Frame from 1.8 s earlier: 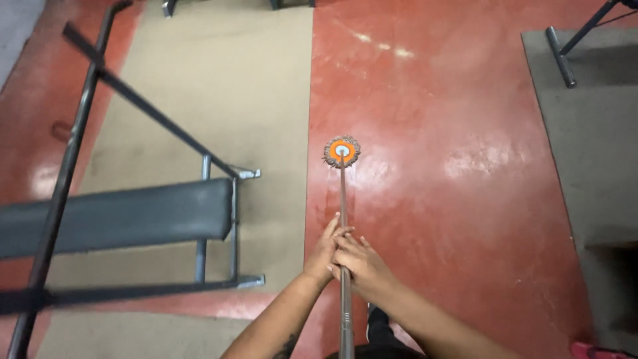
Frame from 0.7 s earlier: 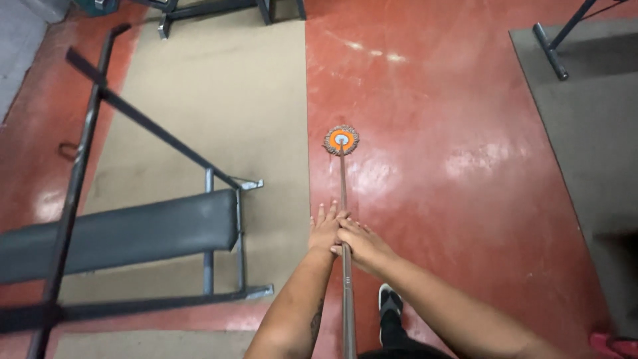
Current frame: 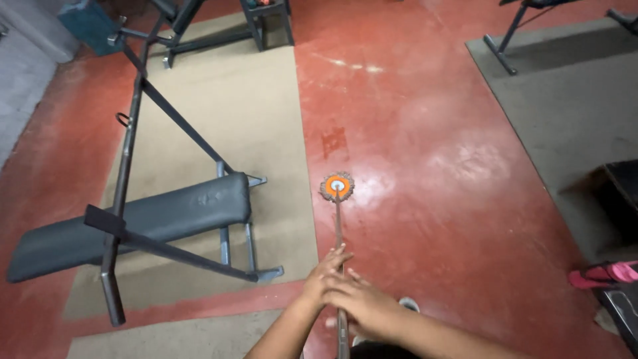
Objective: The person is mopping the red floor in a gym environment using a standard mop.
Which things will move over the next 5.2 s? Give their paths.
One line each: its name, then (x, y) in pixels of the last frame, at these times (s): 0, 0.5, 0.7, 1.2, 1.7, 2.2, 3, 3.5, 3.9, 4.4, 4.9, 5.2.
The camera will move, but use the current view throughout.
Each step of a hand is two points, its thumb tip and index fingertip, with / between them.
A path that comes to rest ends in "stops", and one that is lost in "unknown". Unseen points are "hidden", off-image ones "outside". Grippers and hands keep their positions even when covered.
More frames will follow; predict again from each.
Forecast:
mop with round orange head and metal handle: (339, 231) (347, 280) (348, 297) (358, 345) (351, 326) (349, 333) (346, 301) (339, 289) (341, 301) (333, 294) (330, 290) (327, 299)
left hand: (348, 283)/(348, 259) (347, 307)/(347, 292) (347, 321)/(350, 309) outside (356, 355)/(359, 341) (350, 357)/outside (364, 343)/(360, 321) (359, 323)/(349, 305) (362, 341)/(357, 324) (347, 326)/(340, 310) (346, 324)/(341, 306) (346, 342)/(341, 318)
right hand: (329, 323)/(326, 303) outside outside outside outside outside outside/(333, 339) outside/(328, 324) outside/(330, 340) outside/(321, 335) outside/(313, 333) outside/(314, 348)

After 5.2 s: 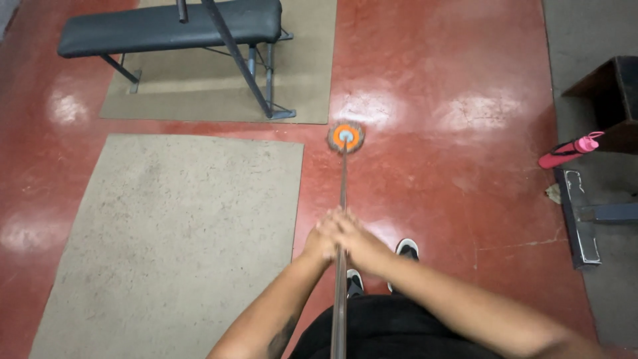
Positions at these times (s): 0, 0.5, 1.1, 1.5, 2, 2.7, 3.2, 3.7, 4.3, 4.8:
mop with round orange head and metal handle: (343, 194) (336, 167) (327, 197) (361, 222) (355, 220) (376, 245) (366, 280) (399, 270) (434, 257) (457, 293)
left hand: (349, 237)/(350, 217) (341, 203)/(339, 185) (328, 236)/(327, 220) (365, 261)/(367, 247) (360, 249)/(367, 240) (374, 278)/(377, 256) (360, 313)/(367, 299) (394, 294)/(399, 287) (426, 291)/(429, 271) (447, 330)/(454, 313)
right hand: (327, 258)/(320, 228) (319, 222)/(310, 206) (310, 262)/(299, 245) (347, 291)/(336, 268) (330, 282)/(326, 258) (346, 306)/(342, 279) (333, 352)/(329, 321) (372, 340)/(370, 311) (403, 318)/(401, 291) (428, 357)/(425, 328)

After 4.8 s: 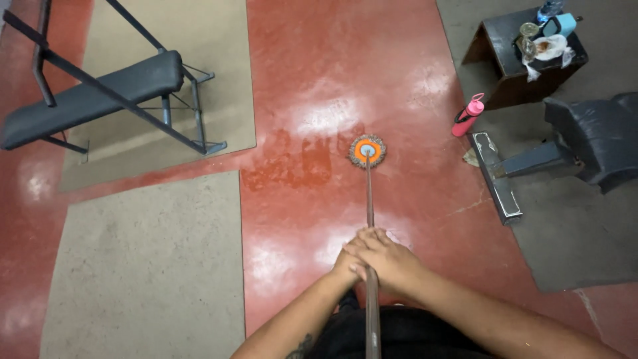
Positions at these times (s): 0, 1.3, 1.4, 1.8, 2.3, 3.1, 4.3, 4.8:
mop with round orange head and metal handle: (370, 213) (340, 222) (327, 228) (283, 239) (277, 238) (273, 237) (260, 226) (333, 214)
left hand: (379, 250)/(382, 235) (355, 261)/(353, 248) (344, 264)/(341, 252) (303, 267)/(300, 254) (300, 265)/(294, 253) (301, 267)/(290, 250) (289, 248)/(283, 236) (356, 237)/(356, 227)
right hand: (354, 269)/(346, 247) (330, 285)/(318, 266) (318, 292)/(305, 274) (283, 307)/(266, 290) (284, 305)/(266, 290) (279, 309)/(260, 293) (270, 286)/(257, 274) (334, 270)/(321, 253)

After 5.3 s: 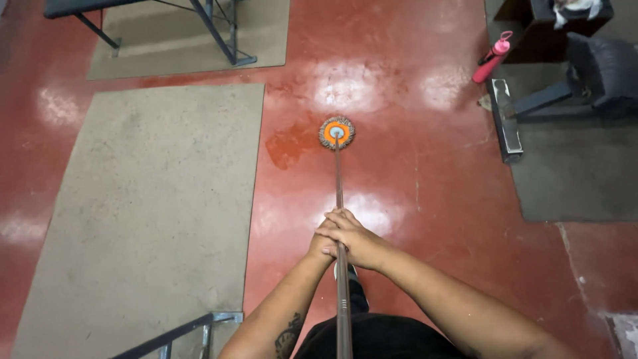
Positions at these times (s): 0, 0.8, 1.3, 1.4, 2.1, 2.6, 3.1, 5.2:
mop with round orange head and metal handle: (339, 195) (338, 212) (323, 245) (315, 264) (275, 337) (291, 260) (255, 278) outside
left hand: (349, 229)/(349, 221) (354, 240)/(353, 234) (339, 273)/(337, 265) (331, 293)/(330, 282) outside/(295, 343) (314, 290)/(312, 274) (277, 301)/(278, 292) outside
right hand: (326, 255)/(317, 232) (334, 274)/(320, 252) (317, 314)/(305, 291) (307, 339)/(295, 315) outside (284, 337)/(278, 294) outside/(236, 319) outside

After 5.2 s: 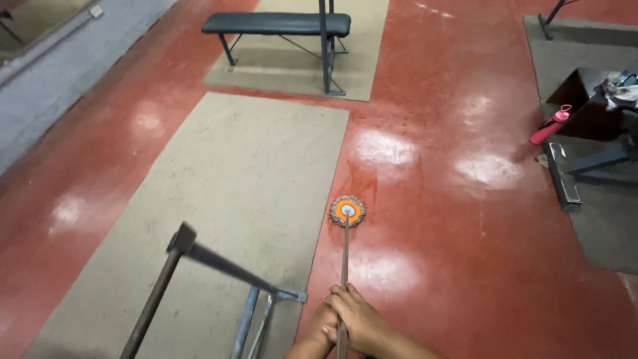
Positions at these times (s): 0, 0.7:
mop with round orange head and metal handle: (345, 267) (299, 222)
left hand: (345, 351)/(345, 341) (304, 256)/(306, 245)
right hand: (327, 330)/(328, 298) (264, 264)/(277, 238)

